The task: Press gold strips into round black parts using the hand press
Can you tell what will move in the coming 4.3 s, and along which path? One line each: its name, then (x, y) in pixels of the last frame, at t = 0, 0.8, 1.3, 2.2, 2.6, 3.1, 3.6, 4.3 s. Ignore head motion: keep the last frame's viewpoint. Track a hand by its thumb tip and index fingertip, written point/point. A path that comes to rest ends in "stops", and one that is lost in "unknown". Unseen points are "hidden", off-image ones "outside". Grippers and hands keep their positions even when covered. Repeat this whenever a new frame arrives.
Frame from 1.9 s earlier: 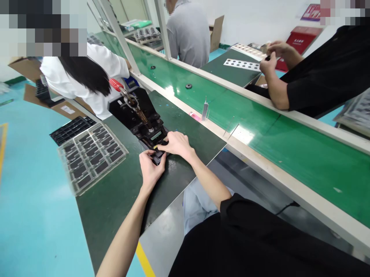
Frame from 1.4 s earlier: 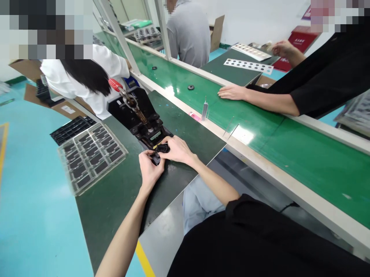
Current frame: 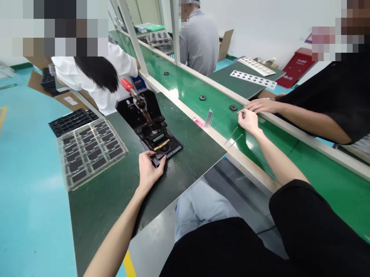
round black part: (202, 98) (205, 101) (194, 126) (172, 173) (172, 173) (173, 177) (171, 176) (174, 176)
left hand: (163, 158)/(153, 155) (164, 157)/(154, 155) (165, 159)/(158, 159) (182, 166)/(182, 166) (187, 172)/(180, 163) (190, 178)/(187, 165) (191, 178)/(187, 166) (191, 178)/(184, 163)
right hand: (238, 115)/(236, 115) (208, 110)/(206, 105) unknown

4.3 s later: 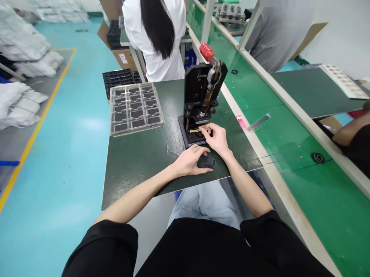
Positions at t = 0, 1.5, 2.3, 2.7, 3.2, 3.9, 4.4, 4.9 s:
round black part: (210, 162) (208, 164) (211, 163) (210, 163) (207, 163) (211, 161) (212, 159) (201, 134)
left hand: (212, 171)/(210, 154) (210, 170)/(208, 154) (212, 170)/(210, 155) (212, 170)/(209, 155) (210, 169)/(208, 156) (213, 172)/(207, 153) (194, 137)/(189, 135) (194, 138)/(190, 136)
right hand: (199, 127)/(200, 132) (213, 156)/(217, 164) (214, 152)/(213, 149) (216, 152)/(212, 154) (212, 156)/(209, 161) (227, 161)/(221, 157) (210, 163)/(211, 153) (204, 137)/(203, 128)

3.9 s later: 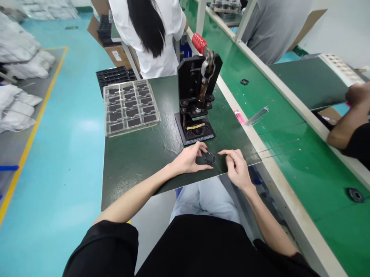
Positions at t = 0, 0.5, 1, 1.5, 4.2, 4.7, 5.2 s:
round black part: (209, 158) (211, 156) (199, 131) stops
red-handled press lever: (199, 43) (199, 43) (199, 43) (199, 43) hidden (237, 54) (199, 42)
left hand: (212, 169)/(205, 150) (192, 134)/(187, 133) (192, 135)/(188, 133) (191, 136)/(189, 133) (197, 140)/(182, 133) stops
right hand: (226, 157)/(219, 154) (209, 159)/(210, 150) (201, 134)/(201, 124) (202, 132)/(203, 123) unknown

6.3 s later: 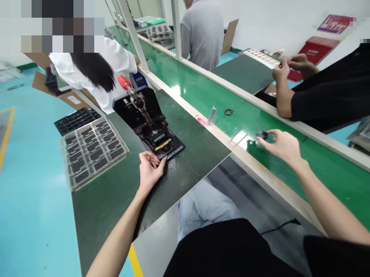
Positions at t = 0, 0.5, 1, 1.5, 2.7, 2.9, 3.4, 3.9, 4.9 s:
round black part: (262, 135) (252, 109) hidden hidden hidden hidden hidden hidden hidden
round black part: (228, 112) (228, 112) (228, 112) (231, 117) (177, 172) stops
left hand: (166, 157)/(152, 157) (166, 158)/(153, 156) (167, 158)/(156, 156) (167, 158)/(158, 156) (192, 175)/(186, 162) (192, 176)/(186, 163) (194, 176)/(186, 164) (194, 176)/(186, 163) (189, 176)/(183, 160)
right hand: (256, 138)/(263, 137) (236, 116)/(239, 115) (235, 121)/(237, 121) (224, 120)/(232, 119) (189, 146)/(189, 152) (174, 141)/(173, 145) (166, 143)/(167, 144) stops

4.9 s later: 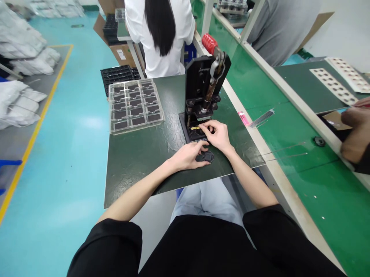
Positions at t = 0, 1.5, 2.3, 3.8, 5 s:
left hand: (209, 164)/(208, 147) (210, 163)/(206, 146) (212, 164)/(204, 149) (212, 164)/(204, 147) (194, 137)/(193, 134)
right hand: (199, 125)/(199, 128) (209, 150)/(214, 158) (215, 146)/(214, 140) (225, 141)/(223, 145) (223, 152)/(219, 152)

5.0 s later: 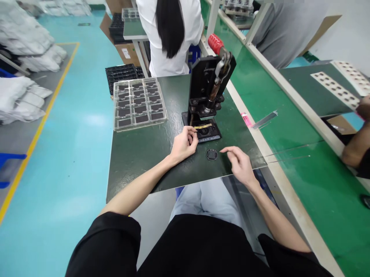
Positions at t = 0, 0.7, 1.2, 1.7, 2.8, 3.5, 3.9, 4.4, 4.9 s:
round black part: (212, 155) (207, 131) (205, 131) (205, 131) (205, 131) (203, 130) (252, 162) (327, 141) (332, 136)
red-handled press lever: (216, 44) (216, 44) (216, 44) (231, 19) (224, 23) (213, 41) stops
right hand: (225, 152)/(221, 152) (205, 135)/(206, 127) (238, 104)/(234, 107) (222, 12)/(236, 12) (217, 24)/(221, 44) (196, 128)/(204, 128) (244, 165)/(254, 155) (315, 137)/(334, 146) unknown

